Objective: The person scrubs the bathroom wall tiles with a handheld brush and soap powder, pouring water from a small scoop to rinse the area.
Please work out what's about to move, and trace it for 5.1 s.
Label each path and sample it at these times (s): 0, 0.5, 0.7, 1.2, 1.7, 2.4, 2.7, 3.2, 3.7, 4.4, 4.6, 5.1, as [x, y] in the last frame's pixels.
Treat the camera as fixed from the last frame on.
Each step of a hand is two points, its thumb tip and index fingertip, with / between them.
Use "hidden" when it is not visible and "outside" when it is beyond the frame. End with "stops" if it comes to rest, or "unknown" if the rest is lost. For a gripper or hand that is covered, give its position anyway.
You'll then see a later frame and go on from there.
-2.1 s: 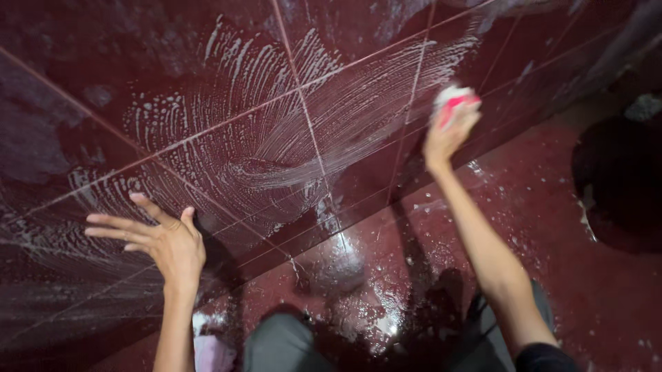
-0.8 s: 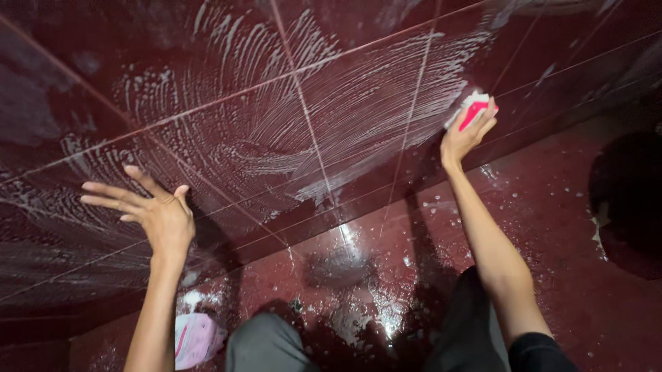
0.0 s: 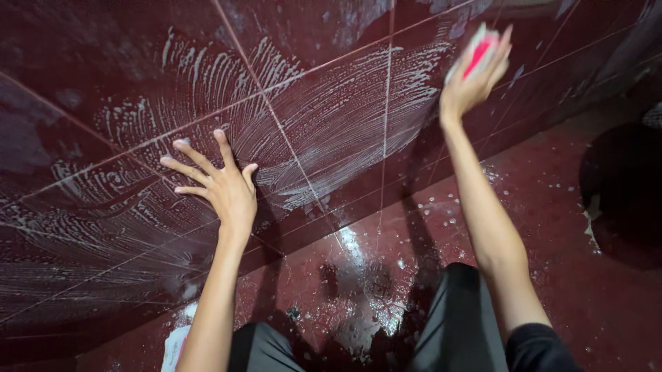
white scrub brush with pink handle: [475, 55] [428, 50] [253, 120] [306, 99] [325, 166] [239, 233] [391, 153] [259, 224] [487, 1] [261, 11] outside hidden
left hand: [258, 165]/[218, 131] [252, 178]/[217, 146] [258, 182]/[236, 156] [254, 231]/[254, 224] [184, 242]/[182, 234] [198, 247]/[198, 237] [186, 251]/[187, 241] [154, 262]/[152, 252] [182, 244]/[179, 235] outside outside unknown
right hand: [466, 50]/[508, 37] [399, 51]/[433, 41] [262, 139]/[260, 136] [303, 119]/[307, 113] [323, 181]/[327, 179] [244, 237]/[245, 228] [385, 149]/[410, 151] [347, 193]/[357, 202] outside [285, 81]/outside outside unknown

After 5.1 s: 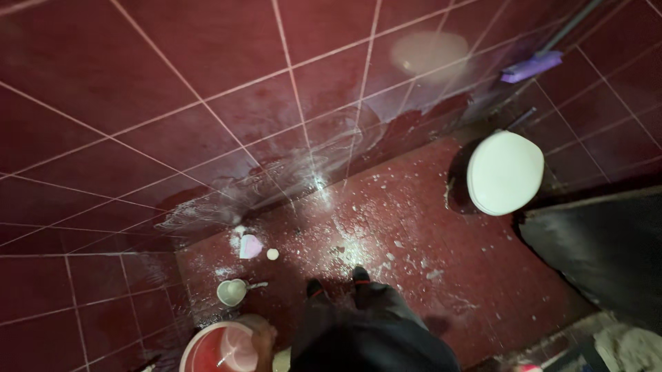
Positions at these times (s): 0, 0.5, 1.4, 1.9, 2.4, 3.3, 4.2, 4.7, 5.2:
white scrub brush with pink handle: [530, 368] [498, 326] [454, 183] [485, 161] [418, 130] [388, 104] [389, 129] [352, 154] [391, 116]
left hand: [264, 311]/[270, 316] [304, 235]/[304, 232] [349, 221]/[348, 218] [410, 151]/[400, 139] [369, 120]/[357, 109] [362, 181]/[355, 174] [358, 192]/[354, 187] [378, 189]/[374, 188] [365, 194]/[360, 193]
right hand: [469, 303]/[490, 307] [482, 312]/[508, 326] [448, 186]/[459, 181] [479, 162]/[490, 153] [412, 133]/[426, 121] [386, 111]/[392, 107] [385, 134]/[389, 131] [353, 157]/[347, 158] [382, 123]/[392, 117]

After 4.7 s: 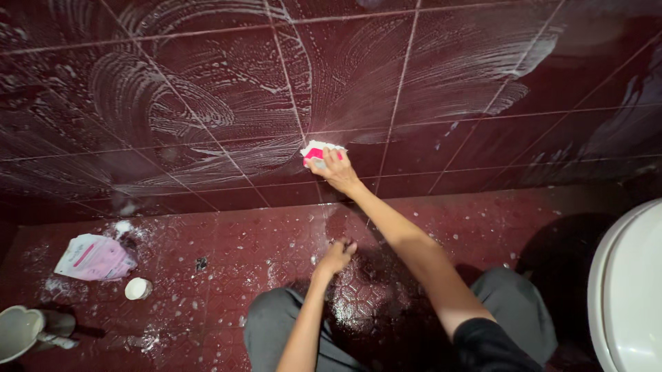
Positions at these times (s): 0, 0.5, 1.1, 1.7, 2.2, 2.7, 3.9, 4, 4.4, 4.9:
white scrub brush with pink handle: [323, 155] [424, 107] [474, 141] [483, 154] [338, 175] [530, 97] [418, 175] [428, 176] [511, 158] [505, 165]
left hand: [357, 247]/[353, 242] [329, 247]/[323, 242] [302, 235]/[293, 228] [316, 229]/[296, 210] [323, 237]/[304, 223] [340, 251]/[333, 237] [348, 265]/[346, 251] [348, 265]/[346, 251] [348, 267]/[346, 252] [341, 272]/[336, 256]
right hand: [322, 164]/[309, 160] [401, 116]/[425, 111] [466, 135]/[497, 144] [474, 149]/[506, 156] [334, 186]/[337, 181] [502, 104]/[526, 100] [405, 174]/[423, 170] [422, 174]/[442, 175] [507, 153]/[532, 165] [494, 160]/[511, 176]

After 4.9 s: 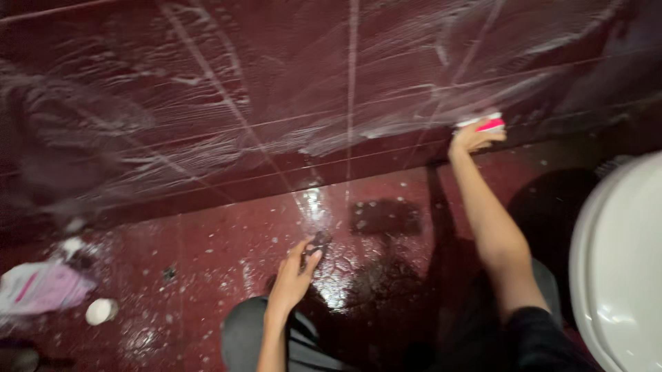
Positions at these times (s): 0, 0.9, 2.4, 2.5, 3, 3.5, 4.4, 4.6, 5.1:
white scrub brush with pink handle: [486, 125] [363, 158] [70, 251] [64, 255] [117, 239] [218, 176] [240, 183] [244, 180] [325, 153]
left hand: [319, 254]/[314, 237] [288, 273]/[273, 263] outside outside outside [134, 325]/[134, 315] [188, 278]/[188, 268] [194, 270]/[194, 261] [232, 243]/[232, 230]
right hand: [474, 121]/[492, 136] [375, 167]/[360, 171] [90, 267]/[89, 267] [85, 271]/[85, 271] [139, 252]/[140, 252] [232, 192]/[223, 196] [254, 195]/[242, 196] [259, 189]/[248, 195] [338, 166]/[323, 174]

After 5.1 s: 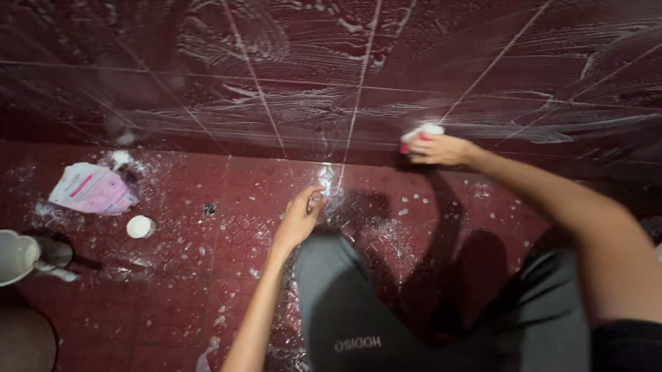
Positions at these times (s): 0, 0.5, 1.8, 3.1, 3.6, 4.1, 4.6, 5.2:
white scrub brush with pink handle: [421, 137] [501, 148] [371, 108] hidden hidden hidden outside outside
left hand: [322, 201]/[322, 187] [376, 185]/[369, 177] [386, 195]/[377, 177] unknown
right hand: [429, 155]/[409, 158] [508, 168]/[488, 170] [375, 128]/[365, 121] unknown

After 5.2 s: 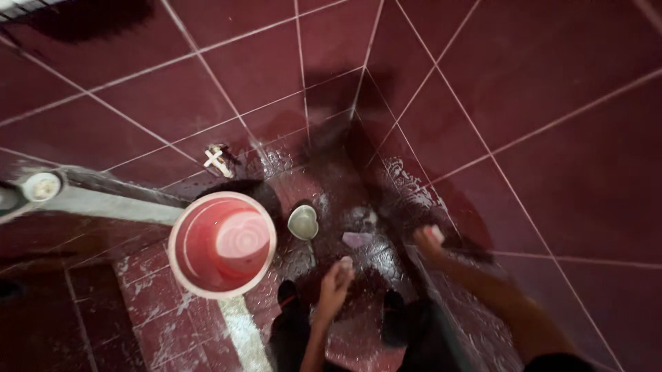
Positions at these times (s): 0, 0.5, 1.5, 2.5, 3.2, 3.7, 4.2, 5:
white scrub brush with pink handle: [434, 236] [386, 140] [392, 179] [383, 176] [385, 189] [382, 188] [419, 213] [423, 228]
pink and white soap powder pouch: [358, 240] [358, 240] [358, 240] [358, 240] [358, 240] [358, 240] [371, 226] [371, 232]
left hand: [351, 271]/[350, 261] [341, 256]/[341, 251] [335, 235]/[333, 230] [343, 183]/[342, 178] [340, 191]/[339, 187] [355, 202]/[354, 195] [382, 221]/[373, 216] [364, 228]/[365, 225]
right hand: [423, 231]/[420, 219] [385, 156]/[379, 145] [387, 182]/[384, 175] [377, 190]/[376, 185] [383, 199]/[381, 194] [377, 200]/[378, 195] [419, 228]/[419, 226] [425, 242]/[423, 242]

